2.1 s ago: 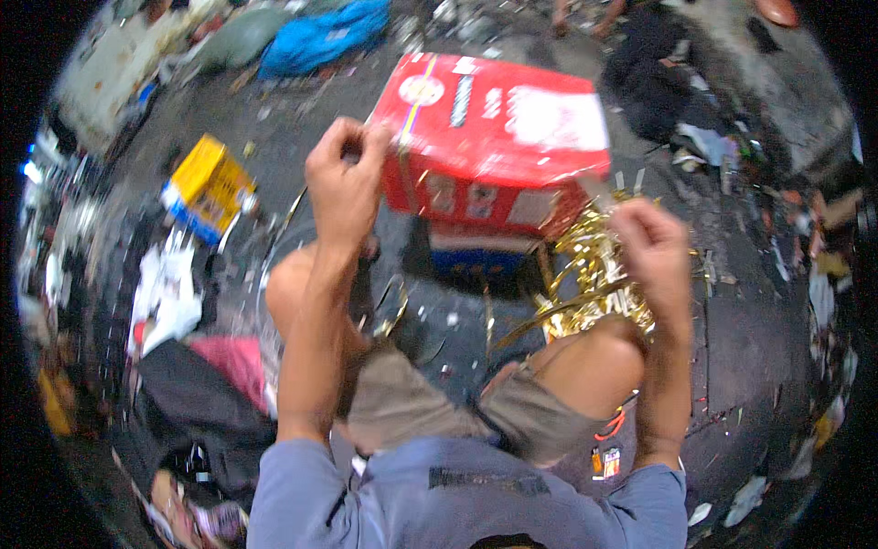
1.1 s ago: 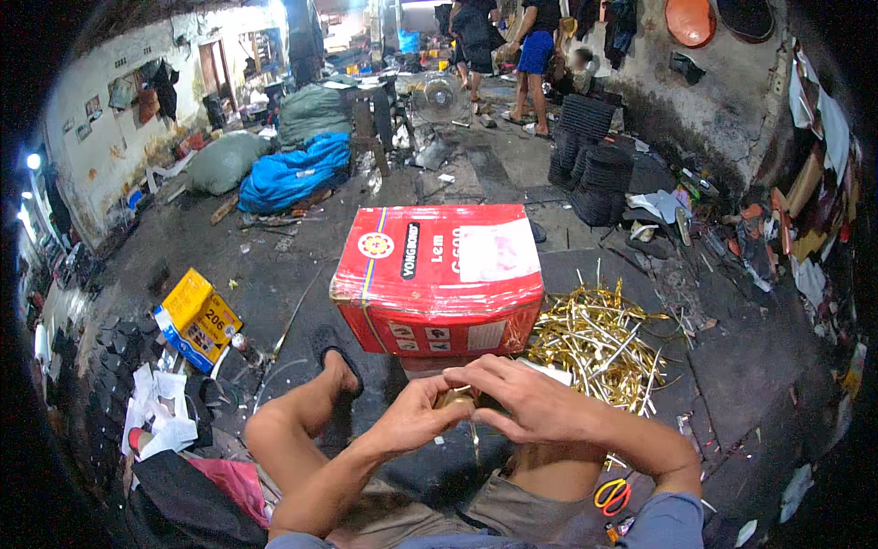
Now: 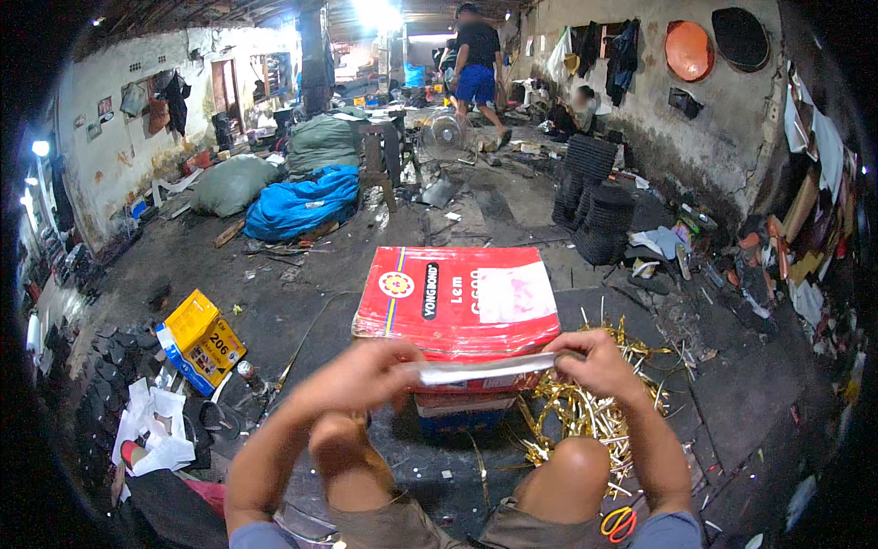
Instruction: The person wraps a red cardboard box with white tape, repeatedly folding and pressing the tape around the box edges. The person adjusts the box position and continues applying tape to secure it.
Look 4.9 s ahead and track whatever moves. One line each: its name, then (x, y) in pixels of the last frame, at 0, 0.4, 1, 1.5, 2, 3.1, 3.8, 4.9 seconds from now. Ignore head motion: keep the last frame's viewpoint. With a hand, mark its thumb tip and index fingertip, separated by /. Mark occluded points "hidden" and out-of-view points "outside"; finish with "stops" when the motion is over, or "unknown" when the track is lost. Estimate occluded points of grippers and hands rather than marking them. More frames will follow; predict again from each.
gold strip with white backing: (483, 368) (430, 300) (435, 305) (432, 304) (429, 302) (443, 308) (438, 314) (527, 347)
left hand: (422, 372)/(422, 370) (313, 304)/(310, 303) (534, 301)/(530, 297) (529, 308)/(527, 304) (530, 302)/(528, 300) (544, 298)/(540, 301) stops
right hand: (561, 361)/(549, 355) (542, 294)/(542, 296) (540, 301)/(545, 295) (541, 308)/(547, 305) (545, 301)/(547, 298) (559, 291)/(562, 310) (542, 289)/(541, 304) (526, 378)/(529, 388)

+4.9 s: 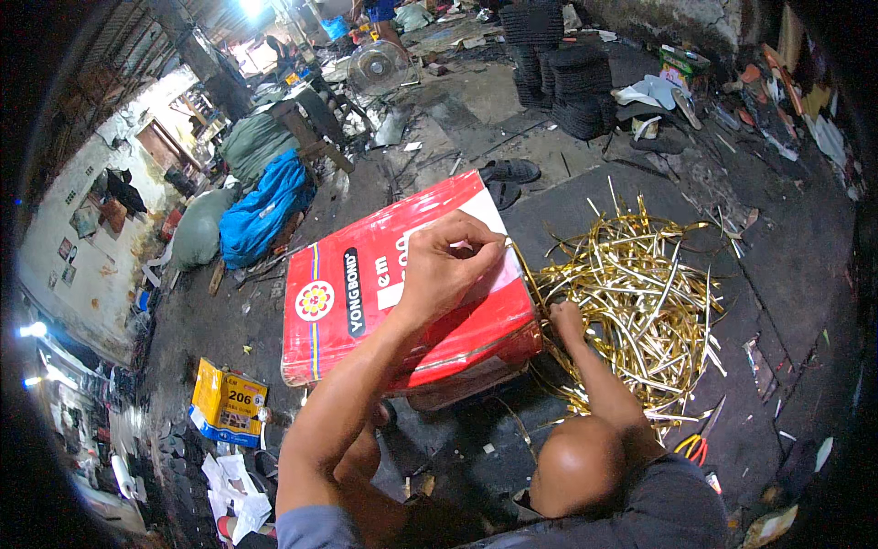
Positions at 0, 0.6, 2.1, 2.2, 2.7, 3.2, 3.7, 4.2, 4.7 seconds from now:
gold strip with white backing: (530, 281) (537, 289) (584, 346) (585, 352) (594, 368) hidden hidden hidden hidden
gold strip with white backing: hidden hidden (399, 502) (399, 502) (399, 502) (428, 475) (473, 469) outside (305, 403)
left hand: (503, 243)/(504, 242) (506, 242)/(505, 240) (531, 287)/(527, 221) (528, 283)/(525, 218) (541, 318)/(529, 247) (435, 472)/(398, 470) (491, 446)/(488, 444) (507, 474)/(508, 441) (294, 413)/(304, 415)
right hand: (550, 303)/(557, 311) (580, 327)/(582, 328) (606, 350)/(612, 344) (606, 375)/(610, 369) (615, 385)/(613, 378) (748, 294)/(736, 295) (649, 360)/(645, 348) (568, 409)/(545, 405) (516, 223)/(520, 230)

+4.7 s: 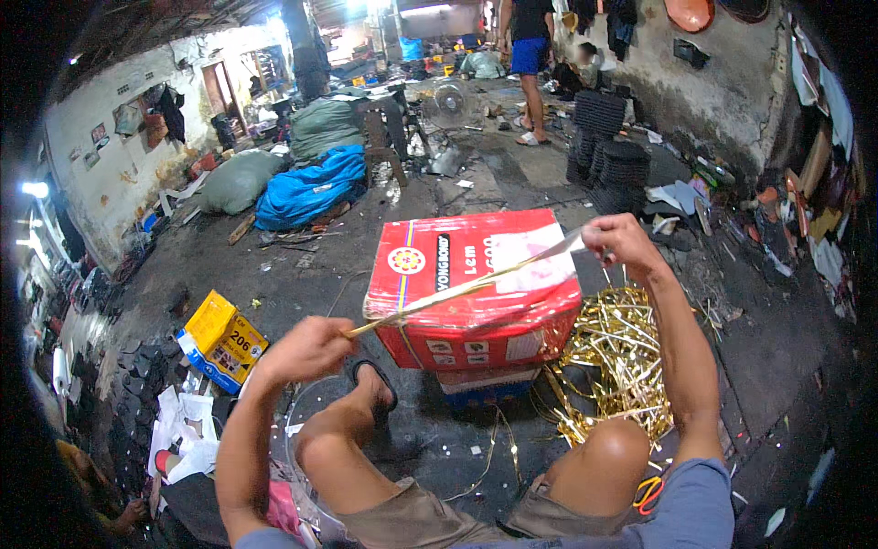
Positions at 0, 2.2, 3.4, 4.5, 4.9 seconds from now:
gold strip with white backing: (469, 285) (409, 486) (395, 408) (324, 404) (327, 343)
left hand: (348, 350)/(353, 355) (404, 450)/(406, 460) (487, 352)/(463, 331) (331, 325)/(345, 332) (301, 288)/(289, 284)

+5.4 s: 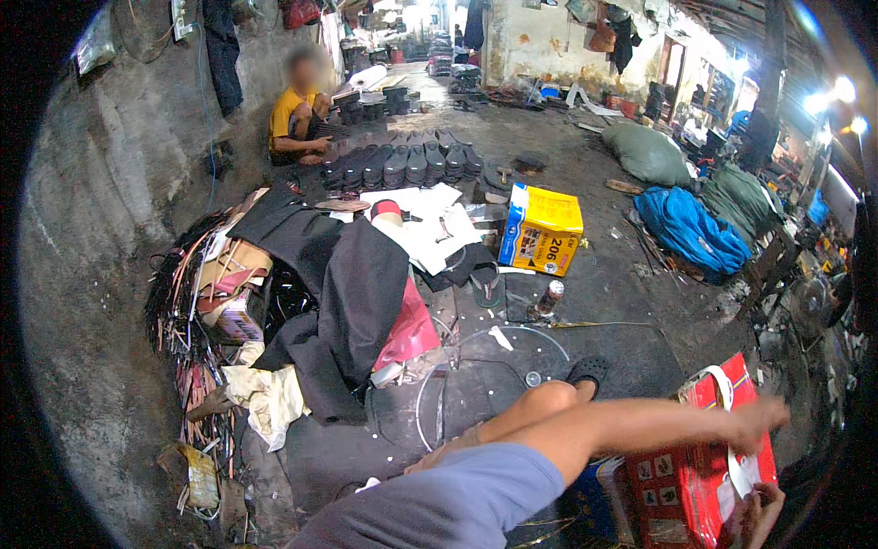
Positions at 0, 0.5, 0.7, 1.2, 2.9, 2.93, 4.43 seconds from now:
gold strip with white backing: (730, 425) (716, 402) (718, 425) (718, 423) (711, 432) (710, 433) (667, 537)
left hand: (758, 431)/(780, 408) (732, 517)/(734, 508) (729, 512)/(729, 507) (730, 514)/(729, 508) (732, 526)/(730, 525) stops
right hand: (756, 494)/(758, 490) (741, 526)/(746, 524) (729, 528)/(737, 521) (725, 531)/(734, 525) (751, 519)/(739, 522) (750, 519)/(738, 521) outside

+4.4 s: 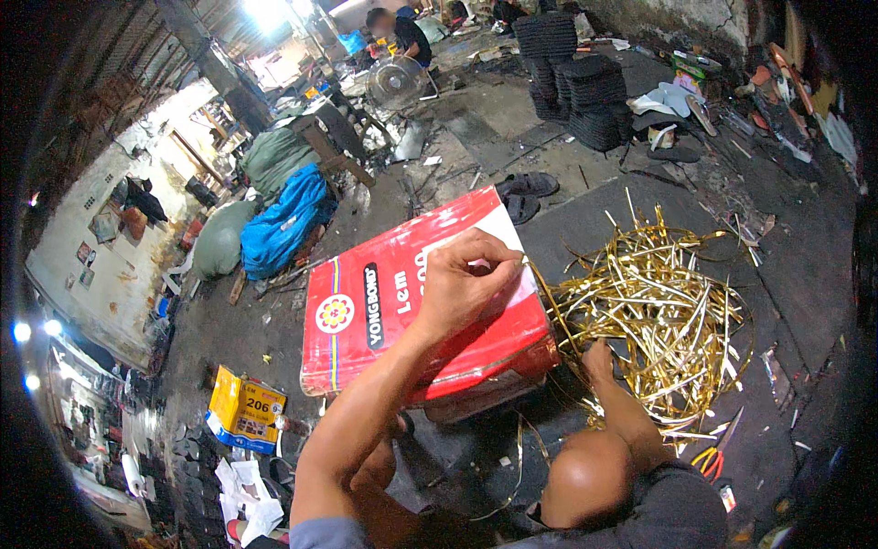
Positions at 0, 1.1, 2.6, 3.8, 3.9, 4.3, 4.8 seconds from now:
blue and white box: (473, 408) (473, 408) (525, 396) (276, 355) (279, 349) stops
gold strip with white backing: (551, 305) (586, 354) hidden hidden hidden hidden hidden
left hand: (515, 263)/(512, 265) (531, 292)/(541, 257) (492, 391)/(505, 388) (243, 342)/(247, 335) (242, 344)/(246, 338) (239, 359)/(243, 355) (216, 398)/(200, 414)
right hand: (581, 345)/(588, 348) (641, 347)/(646, 343) (534, 261)/(531, 279) (276, 285)/(276, 291) (279, 281)/(278, 288) (275, 294)/(285, 298) (330, 392)/(333, 380)

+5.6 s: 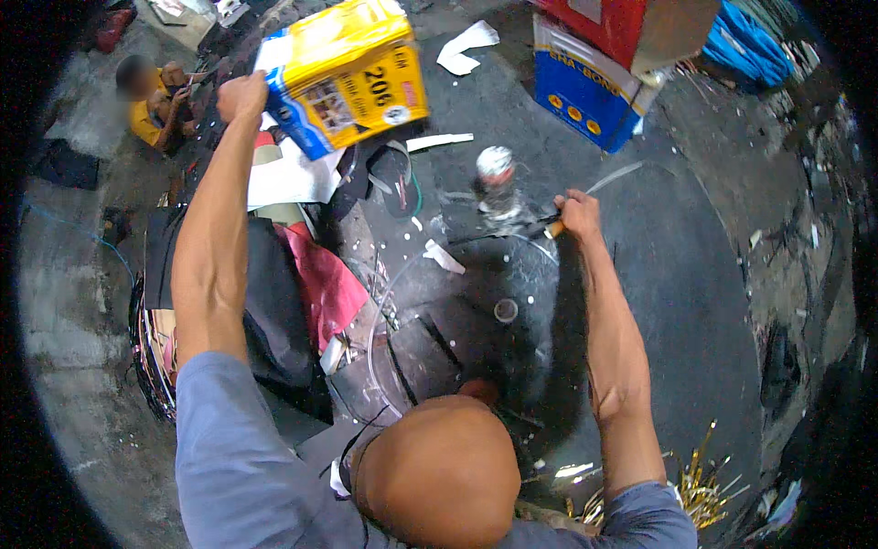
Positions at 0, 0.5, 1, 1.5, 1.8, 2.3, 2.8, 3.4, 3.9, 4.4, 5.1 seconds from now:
yellow and blue 206 tin: (343, 75) (312, 129) stops
small bottle with silver top: (497, 183) (637, 358) (653, 412) (654, 440) (627, 465) (601, 448) (579, 423) stops
black rubber sheet: (494, 137) (569, 284) (600, 336) (593, 347) (589, 353) (509, 358) (487, 340) (539, 410) stops
long thin gold offcut: (565, 217) (666, 382) hidden hidden hidden (636, 373) (665, 350) (586, 469) (548, 531) (839, 274) (729, 471)
short thin gold offcut: hidden (558, 478) (558, 478) (558, 478) (558, 478) (558, 478) (558, 478) (558, 478) (513, 515) (705, 275) hidden
L-shaped white paper: (466, 48) (528, 151) (567, 235) (553, 253) (554, 242) (420, 251) (372, 256) stops
narrow white scrap: (439, 140) (439, 140) (545, 286) hidden hidden hidden hidden hidden hidden hidden hidden
left hand: (269, 75)/(260, 84) (300, 171)/(271, 175) (512, 339)/(541, 320) (512, 286)/(493, 279) (548, 328)/(536, 324) (456, 339)/(447, 339) (407, 339)/(392, 331) (513, 457)/(517, 448) (526, 486)/(513, 487) unknown
right hand: (559, 201)/(566, 196) (654, 335)/(655, 320) (671, 395)/(668, 395) (674, 429)/(665, 423) (675, 419)/(676, 402) (636, 375)/(639, 356) (674, 315)/(677, 313) (542, 454)/(555, 456) (529, 506)/(541, 491) (572, 540)/(575, 534) (484, 514)/(499, 510)

